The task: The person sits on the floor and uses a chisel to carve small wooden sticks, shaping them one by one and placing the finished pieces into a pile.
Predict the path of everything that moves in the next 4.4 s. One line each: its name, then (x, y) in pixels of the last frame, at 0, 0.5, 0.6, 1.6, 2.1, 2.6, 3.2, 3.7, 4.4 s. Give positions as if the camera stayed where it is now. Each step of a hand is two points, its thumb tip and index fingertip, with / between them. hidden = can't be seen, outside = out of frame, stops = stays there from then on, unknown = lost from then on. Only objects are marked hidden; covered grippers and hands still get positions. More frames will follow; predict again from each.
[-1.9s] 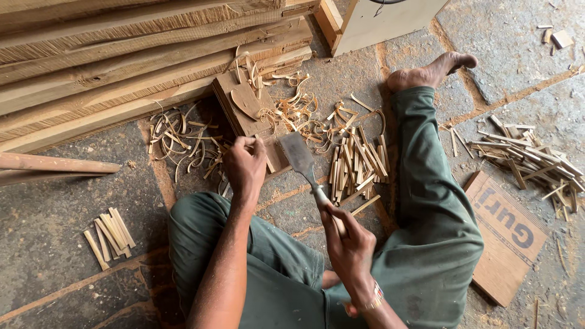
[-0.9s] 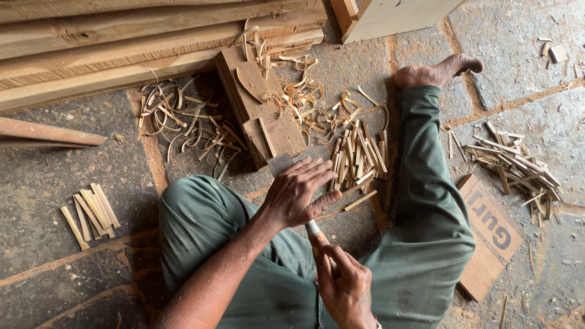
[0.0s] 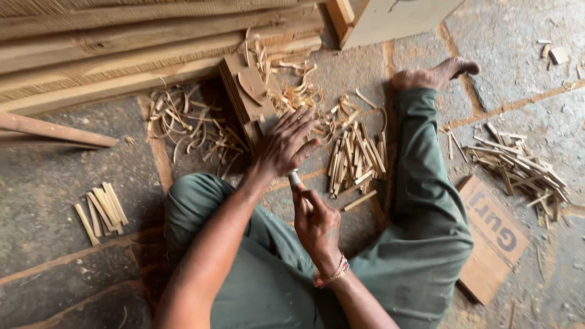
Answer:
wide chisel with wooden handle: (292, 172) (307, 170) (305, 169) (302, 165) (290, 175) (277, 176) (283, 184) (280, 169) (286, 168)
small flat wooden stick: (265, 130) (266, 129) (267, 131) (74, 211) hidden hidden hidden hidden hidden
small flat wooden stick: hidden hidden hidden hidden hidden hidden (341, 120) (323, 146) (269, 150)
left hand: (314, 147)/(314, 119) (264, 137)/(256, 141) (263, 138)/(256, 142) (74, 200)/(72, 205) outside/(417, 326) unknown
right hand: (298, 196)/(299, 196) (315, 197)/(317, 194) (313, 196)/(314, 194) (299, 198)/(315, 182) (292, 208)/(305, 193) (279, 214)/(291, 201) (280, 211)/(293, 199) (282, 207)/(295, 198) (290, 203)/(301, 191)

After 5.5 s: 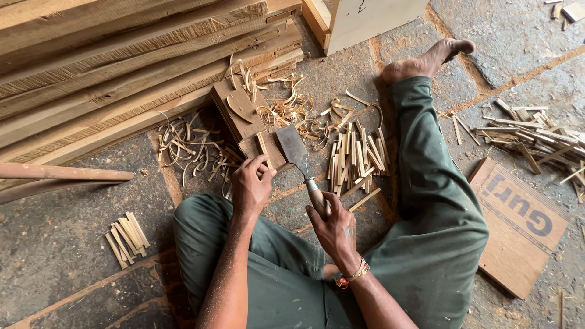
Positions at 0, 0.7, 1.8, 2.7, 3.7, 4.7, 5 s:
wide chisel with wooden handle: (307, 177) (309, 178) (323, 223) (312, 226) (312, 226) (296, 183) (300, 179)
left hand: (273, 171)/(267, 158) (268, 173)/(268, 161) (340, 217)/(326, 205) (335, 217)/(313, 217) (336, 220)/(326, 205) (295, 151)/(292, 136) (253, 140)/(243, 136)
right hand: (309, 208)/(321, 196) (310, 208)/(322, 197) (334, 253)/(336, 231) (325, 258)/(327, 238) (324, 259)/(324, 242) (307, 204)/(309, 193) (315, 205)/(317, 193)

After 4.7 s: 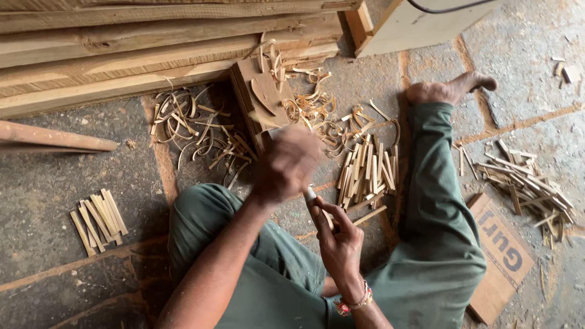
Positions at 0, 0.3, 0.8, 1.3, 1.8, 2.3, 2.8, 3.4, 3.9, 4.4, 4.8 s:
wide chisel with wooden handle: (307, 187) (313, 184) (330, 227) (325, 237) (322, 236) (312, 208) (304, 182) (303, 178) (322, 190) (326, 242) (330, 233)
small flat wooden stick: (272, 150) (269, 150) (287, 148) stops
curved wood shaving: (261, 100) (261, 100) (261, 100) (261, 100) (261, 100) (261, 100) (261, 100) (207, 66) (216, 79) (225, 92) (225, 92)
left hand: (319, 155)/(317, 138) (265, 131)/(254, 124) (351, 240)/(343, 210) (353, 246)/(321, 233) (345, 236)/(344, 214) (323, 202)/(335, 178) (300, 139)/(291, 114) (233, 96)/(207, 76) (250, 109)/(241, 99) (350, 249)/(333, 227) (356, 233)/(333, 219)
right hand: (317, 212)/(319, 200) (325, 215)/(327, 202) (346, 267)/(348, 249) (336, 272)/(337, 254) (330, 272)/(330, 260) (319, 238)/(320, 237) (315, 210)/(314, 206) (311, 207)/(311, 201) (331, 221)/(332, 209) (339, 274)/(341, 259) (343, 263)/(346, 249)

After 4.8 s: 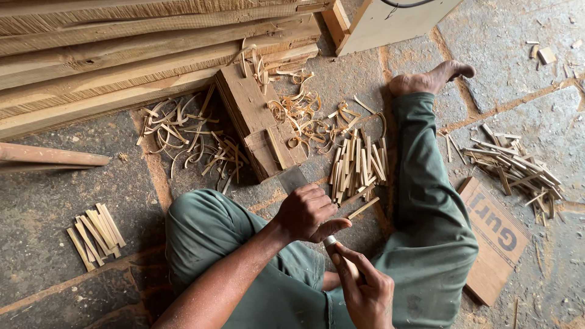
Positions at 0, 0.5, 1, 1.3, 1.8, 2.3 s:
left hand: (348, 226)/(326, 216) (352, 227)/(329, 216) (355, 230)/(345, 200) (357, 229)/(337, 210) stops

